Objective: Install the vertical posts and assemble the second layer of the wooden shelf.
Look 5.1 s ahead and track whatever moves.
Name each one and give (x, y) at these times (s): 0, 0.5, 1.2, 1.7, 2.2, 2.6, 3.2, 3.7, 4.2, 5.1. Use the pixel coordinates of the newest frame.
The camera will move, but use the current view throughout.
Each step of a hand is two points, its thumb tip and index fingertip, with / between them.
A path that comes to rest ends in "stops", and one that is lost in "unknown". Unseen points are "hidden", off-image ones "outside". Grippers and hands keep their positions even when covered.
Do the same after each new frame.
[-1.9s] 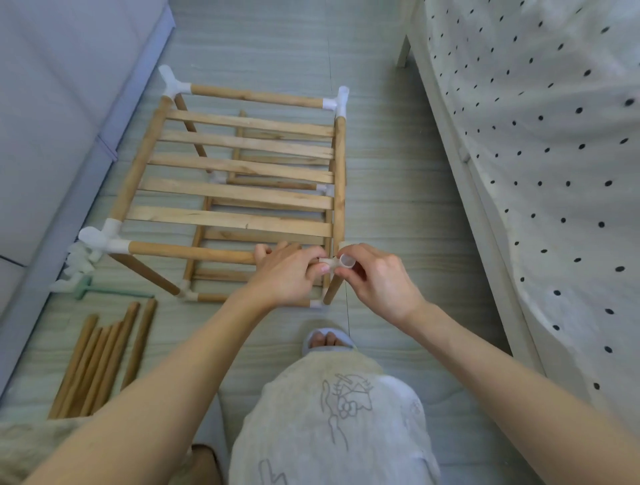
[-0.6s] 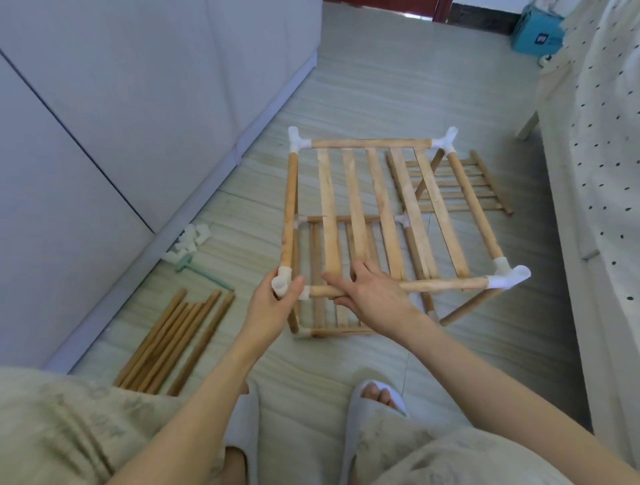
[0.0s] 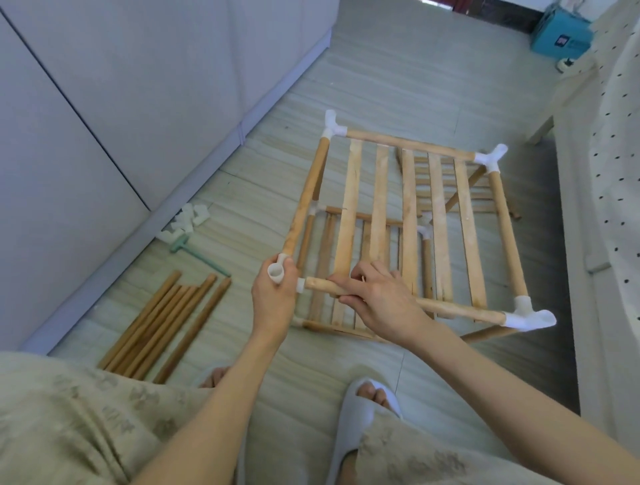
slatted wooden shelf frame with white connectors: (400, 228) (413, 234) (427, 248) (444, 244) (445, 245) (449, 247) (448, 240) (441, 243) (426, 231) (426, 222)
left hand: (286, 256)/(290, 267) (312, 260)/(305, 259) (323, 261)/(315, 249) (355, 312)/(362, 292) (354, 312)/(357, 284) (370, 314)/(369, 279) (383, 248)/(404, 284) (380, 261)/(398, 278) (404, 285)/(414, 286) (295, 161)/(316, 164)
right hand: (337, 292)/(324, 274) (333, 296)/(341, 295) (338, 297)/(346, 304) (361, 314)/(365, 304) (367, 311)/(365, 304) (369, 324)/(369, 301) (442, 274)/(434, 300) (441, 277)/(433, 291) (489, 288)/(514, 278) (513, 274)/(488, 282)

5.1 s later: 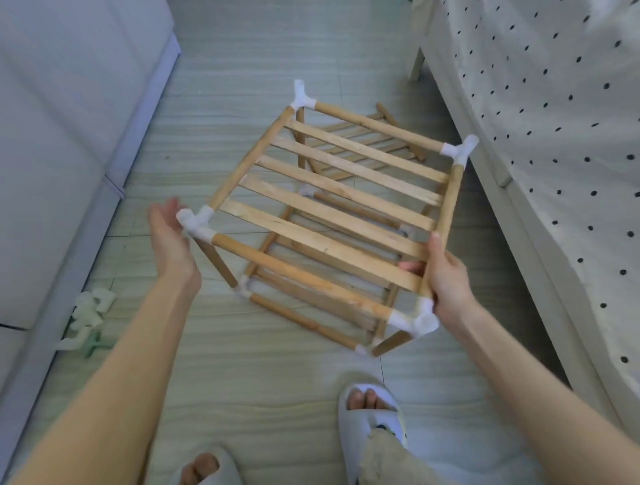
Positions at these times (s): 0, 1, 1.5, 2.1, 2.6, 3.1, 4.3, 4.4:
slatted wooden shelf frame with white connectors: (330, 215) (340, 209) (331, 218) (323, 228) (290, 257) (293, 258) (292, 269) (298, 270)
left hand: (159, 209)/(188, 200) (243, 207)/(240, 230) (251, 236)/(247, 254) (246, 263)/(254, 282) (190, 362)/(225, 366) (168, 279)/(226, 311) (136, 237)/(195, 242) (139, 219)/(198, 224)
right hand: (432, 231)/(414, 247) (445, 227)/(424, 253) (442, 245)/(438, 258) (453, 257)/(454, 271) (405, 243)/(400, 224) (402, 219)/(394, 221) (354, 193)/(381, 184) (345, 181)/(375, 176)

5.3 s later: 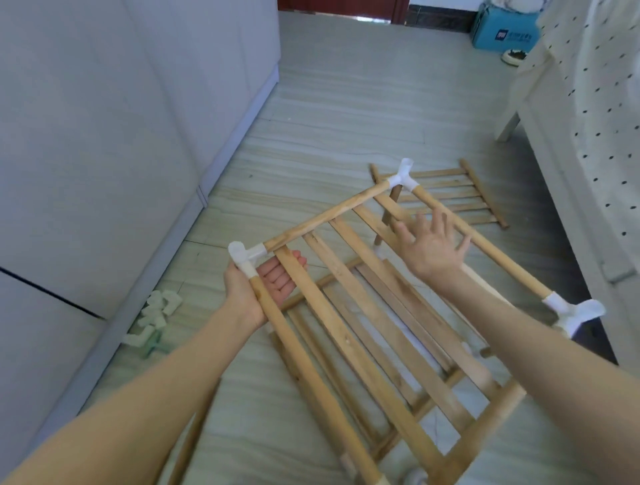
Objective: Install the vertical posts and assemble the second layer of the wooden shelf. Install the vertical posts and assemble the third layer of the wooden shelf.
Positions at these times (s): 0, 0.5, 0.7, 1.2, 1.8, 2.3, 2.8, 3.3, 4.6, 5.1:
slatted wooden shelf frame with white connectors: (385, 315) (395, 315) (396, 315) (401, 298) (406, 294) (411, 285) (400, 300) stops
round wooden post: hidden hidden hidden hidden hidden hidden hidden hidden (406, 322) (293, 323)
round wooden post: hidden hidden hidden hidden hidden hidden hidden (137, 435) (359, 349) (247, 342)
left hand: (245, 246)/(295, 256) (251, 286)/(253, 268) (245, 306)/(244, 288) (244, 323)/(248, 326) (275, 366)/(277, 322) (232, 388)/(236, 360) (150, 445)/(117, 428) (153, 440)/(135, 431) (436, 258)/(413, 217) (308, 261)/(311, 248)
right hand: (399, 222)/(418, 209) (332, 335)/(333, 292) (346, 341)/(340, 295) (366, 340)/(343, 306) (355, 333)/(355, 293) (287, 311)/(289, 274) (280, 296)/(281, 262) (282, 297)/(282, 263) (536, 400)/(550, 415) outside

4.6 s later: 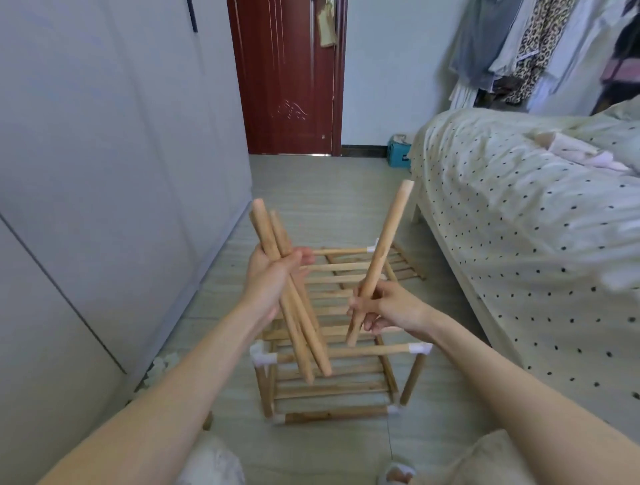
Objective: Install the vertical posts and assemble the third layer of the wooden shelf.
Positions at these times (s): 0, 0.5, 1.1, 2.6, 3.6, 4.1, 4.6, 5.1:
slatted wooden shelf frame with white connectors: (335, 325) (335, 325) (335, 325) (335, 325) (335, 325) (335, 325) (345, 324) (359, 321)
round wooden post: (380, 262) (455, 267) (456, 275) (405, 201) stops
round wooden post: (297, 278) (259, 288) (258, 292) (261, 293) (250, 284) (241, 296) (273, 315) (449, 310)
round wooden post: (282, 290) (242, 295) (241, 299) (234, 298) (192, 305) (181, 304) (188, 321) (244, 325)
left hand: (299, 252)/(294, 243) (263, 265)/(262, 256) (259, 270)/(260, 261) (263, 264)/(261, 256) (220, 276)/(220, 263) (212, 270)/(207, 261) (218, 291)/(221, 287) (266, 316)/(288, 280)
right hand: (347, 301)/(353, 306) (429, 298)/(436, 304) (429, 310)/(431, 313) (389, 319)/(399, 337) (246, 312)/(249, 315) (241, 326)/(251, 323) (269, 345)/(270, 338) (419, 326)/(417, 333)

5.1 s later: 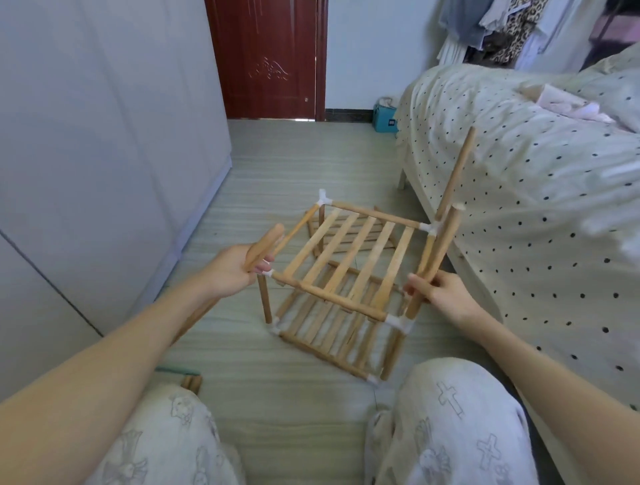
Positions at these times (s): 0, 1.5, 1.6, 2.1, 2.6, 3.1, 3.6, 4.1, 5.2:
slatted wooden shelf frame with white connectors: (345, 280) (326, 279) (325, 278) (325, 278) (325, 278) (325, 278) (325, 278) (322, 273) (322, 280)
round wooden post: (434, 260) (438, 243) (437, 245) (439, 254) stops
round wooden post: hidden (229, 245) (223, 243) (204, 237) (222, 225) (200, 237) (196, 241) (353, 259) (435, 233)
round wooden post: (228, 282) (208, 255) (203, 250) (206, 246) (133, 285) (135, 287) (151, 289) (229, 309) (222, 322)
left hand: (251, 272)/(272, 237) (243, 227)/(245, 212) (234, 219)/(238, 202) (233, 218)/(231, 192) (148, 250)/(148, 242) (147, 250)/(146, 243) (161, 257)/(164, 250) (229, 308)/(255, 283) (251, 310)/(255, 310)
right hand: (405, 277)/(403, 285) (412, 261)/(412, 274) (407, 281)/(415, 289) (241, 293)/(231, 281) (237, 258)/(240, 259) (228, 271)/(235, 273) (228, 284)/(232, 283) (357, 304)/(351, 305) (415, 272)/(413, 279)

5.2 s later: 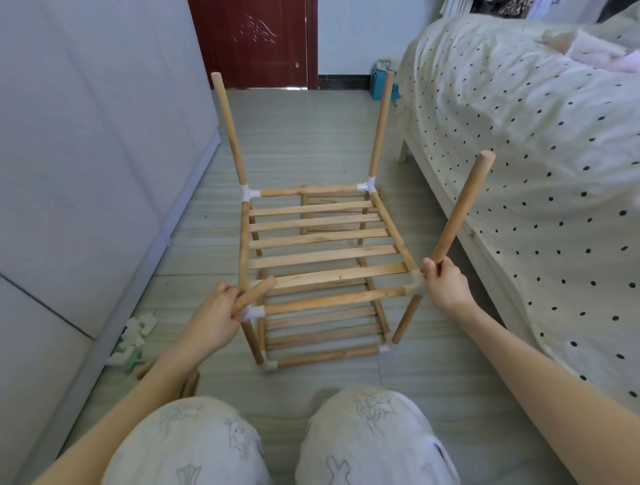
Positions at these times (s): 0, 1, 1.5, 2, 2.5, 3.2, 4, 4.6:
slatted wooden shelf frame with white connectors: (320, 265) (319, 265) (326, 263) (327, 262) (323, 259) (328, 251) (323, 256) (324, 250)
round wooden post: (210, 320) (179, 252) (201, 248) (206, 237) (208, 223) stops
left hand: (242, 306)/(246, 305) (192, 213)/(196, 221) (217, 224)/(221, 233) (217, 212)/(221, 222) (283, 320)/(290, 291) (273, 304)/(300, 273) (282, 316)/(306, 276) (261, 338)/(277, 305)
right hand: (425, 256)/(422, 264) (339, 315)/(335, 283) (325, 316)/(333, 311) (317, 314)/(340, 314) (369, 288)/(374, 266) (327, 320)/(367, 279) (420, 278)/(419, 284) (337, 333)/(341, 341)

